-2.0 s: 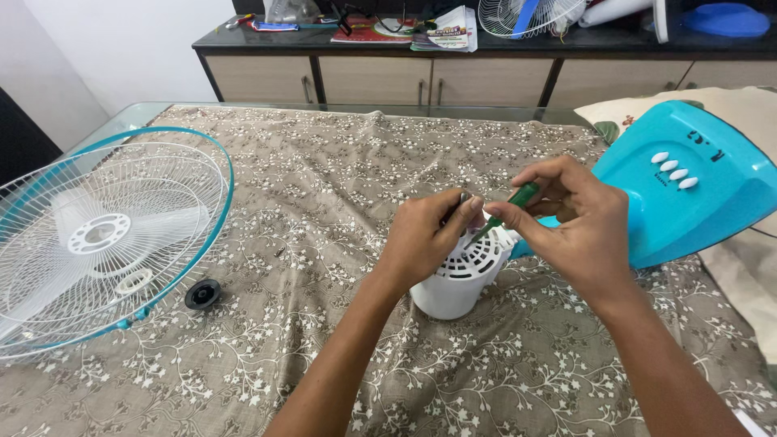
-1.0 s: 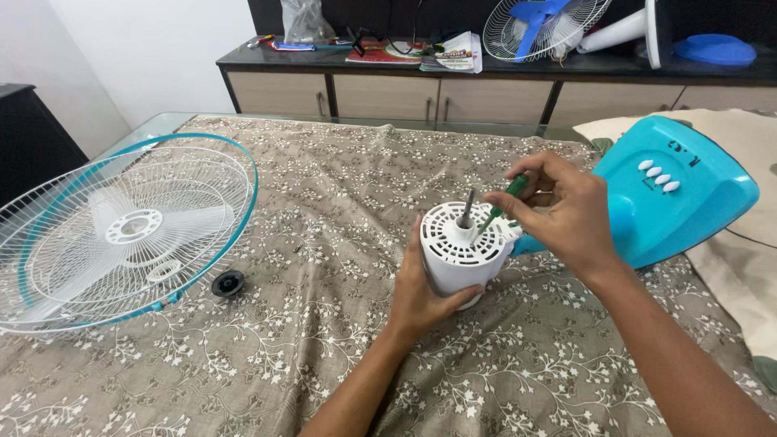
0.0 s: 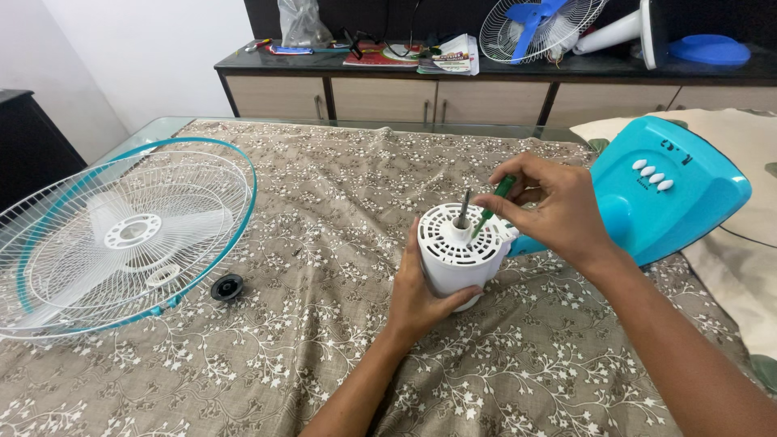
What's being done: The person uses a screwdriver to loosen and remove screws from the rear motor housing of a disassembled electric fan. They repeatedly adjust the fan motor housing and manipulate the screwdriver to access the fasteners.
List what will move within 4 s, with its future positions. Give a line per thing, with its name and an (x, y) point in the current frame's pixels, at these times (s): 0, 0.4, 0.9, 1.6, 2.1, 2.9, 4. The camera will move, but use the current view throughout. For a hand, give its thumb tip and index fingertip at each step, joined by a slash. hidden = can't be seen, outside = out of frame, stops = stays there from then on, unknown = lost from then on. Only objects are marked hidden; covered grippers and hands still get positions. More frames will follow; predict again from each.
teal fan body with white motor housing: (527, 245) (527, 244) (527, 244) (532, 241) (538, 243) (545, 246) (549, 244)
green-handled screwdriver: (492, 206) (495, 205) (494, 205) (501, 212) (482, 218) (477, 230) (480, 227)
left hand: (478, 289)/(414, 216) (478, 290)/(414, 216) (478, 289)/(415, 215) (478, 288)/(413, 216) (480, 294)/(430, 219) (502, 269)/(472, 214) (497, 268)/(468, 207)
right hand: (480, 202)/(494, 181) (485, 200)/(496, 182) (480, 201)/(495, 181) (489, 217)/(495, 205) (490, 233)/(480, 216) (482, 233)/(467, 222) (496, 235)/(478, 226)

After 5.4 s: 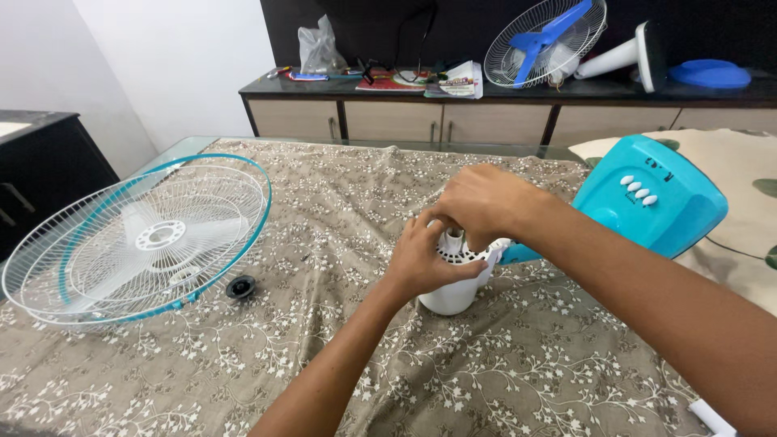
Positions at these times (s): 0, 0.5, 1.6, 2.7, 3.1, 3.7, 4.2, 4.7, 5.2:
right hand: (482, 237)/(460, 227) (467, 225)/(468, 218) (471, 225)/(456, 224) (477, 221)/(455, 229) (484, 231)/(471, 227) (485, 228)/(476, 224) (485, 230)/(477, 224) (476, 234)/(473, 223) (484, 238)/(471, 231)

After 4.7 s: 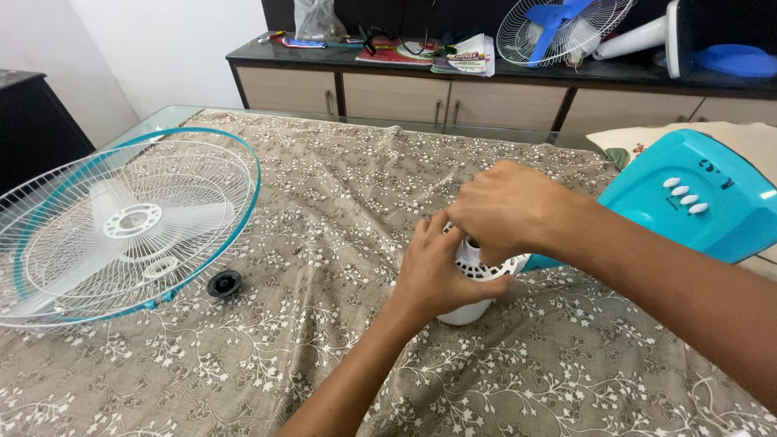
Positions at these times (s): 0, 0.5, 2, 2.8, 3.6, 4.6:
teal fan body with white motor housing: (541, 262) (544, 260) (540, 267) (533, 263) (567, 246) (480, 201)
green-handled screwdriver: hidden hidden hidden hidden (558, 265) (504, 215)
left hand: (507, 286)/(478, 231) (509, 285)/(481, 221) (502, 286)/(476, 231) (507, 290)/(474, 234) (476, 313)/(437, 230) (530, 340)/(448, 258)
right hand: (498, 244)/(494, 230) (507, 249)/(491, 239) (505, 243)/(503, 239) (520, 245)/(518, 240) (550, 251)/(538, 261) (493, 222)/(474, 238)

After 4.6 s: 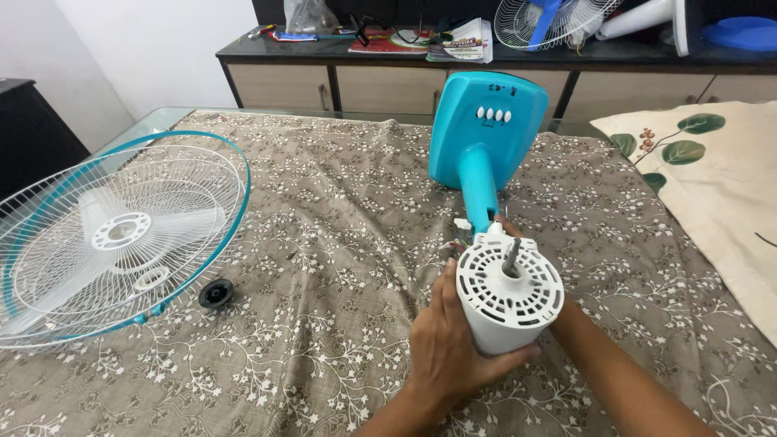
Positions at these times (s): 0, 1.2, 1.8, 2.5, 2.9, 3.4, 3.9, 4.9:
green-handled screwdriver: (506, 216) (565, 312) (562, 308) (565, 311) (561, 307) (560, 308) (569, 310) (553, 241)
left hand: (535, 354)/(446, 266) (427, 281)/(423, 289) (280, 259)/(274, 255) (286, 259)/(281, 263) (295, 262)/(287, 261) (286, 258)/(278, 266) (415, 245)/(416, 235) (514, 279)/(513, 268)
right hand: (495, 223)/(475, 241) (548, 297)/(555, 282) (543, 292)/(547, 292) (544, 300)/(546, 291) (543, 298)/(544, 290) (544, 300)/(541, 291) (551, 294)/(553, 280) (511, 265)/(506, 256)

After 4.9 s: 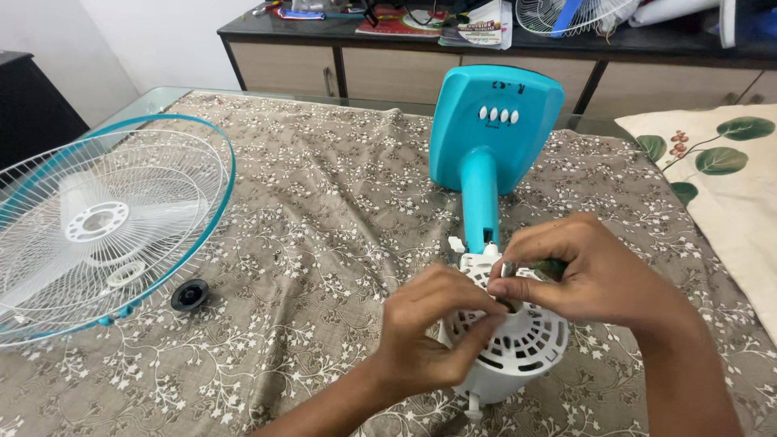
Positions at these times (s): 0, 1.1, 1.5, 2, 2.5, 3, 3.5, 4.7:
teal fan body with white motor housing: (481, 216) (492, 184) (517, 192) (506, 189) (504, 189) (505, 191) (501, 192) (497, 195)
green-handled screwdriver: (546, 267) (535, 259) (519, 267) (522, 265) (529, 262) stops
small dark screw: hidden (415, 260) (413, 239) (412, 250) (413, 249) (405, 241) hidden hidden
left hand: (496, 311)/(496, 299) (505, 344)/(443, 242) (455, 340)/(431, 247) (471, 341)/(438, 250) (467, 337)/(440, 247) (425, 282)/(427, 239) (454, 272)/(471, 254) (464, 299)/(472, 286)
right hand: (494, 293)/(490, 281) (490, 250)/(498, 255) (477, 252)/(485, 255) (484, 244)/(491, 255) (487, 250)/(491, 260) stops

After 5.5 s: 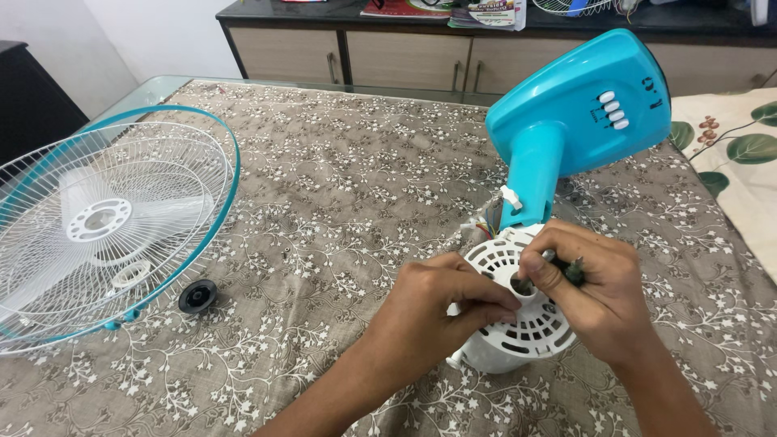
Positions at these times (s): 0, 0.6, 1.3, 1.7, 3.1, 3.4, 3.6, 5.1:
left hand: (504, 321)/(514, 306) (507, 331)/(513, 316) (498, 332)/(514, 321) (504, 322)/(512, 311) (498, 324)/(510, 312) (491, 323)/(510, 313) (494, 323)/(509, 314) (481, 326)/(509, 312)

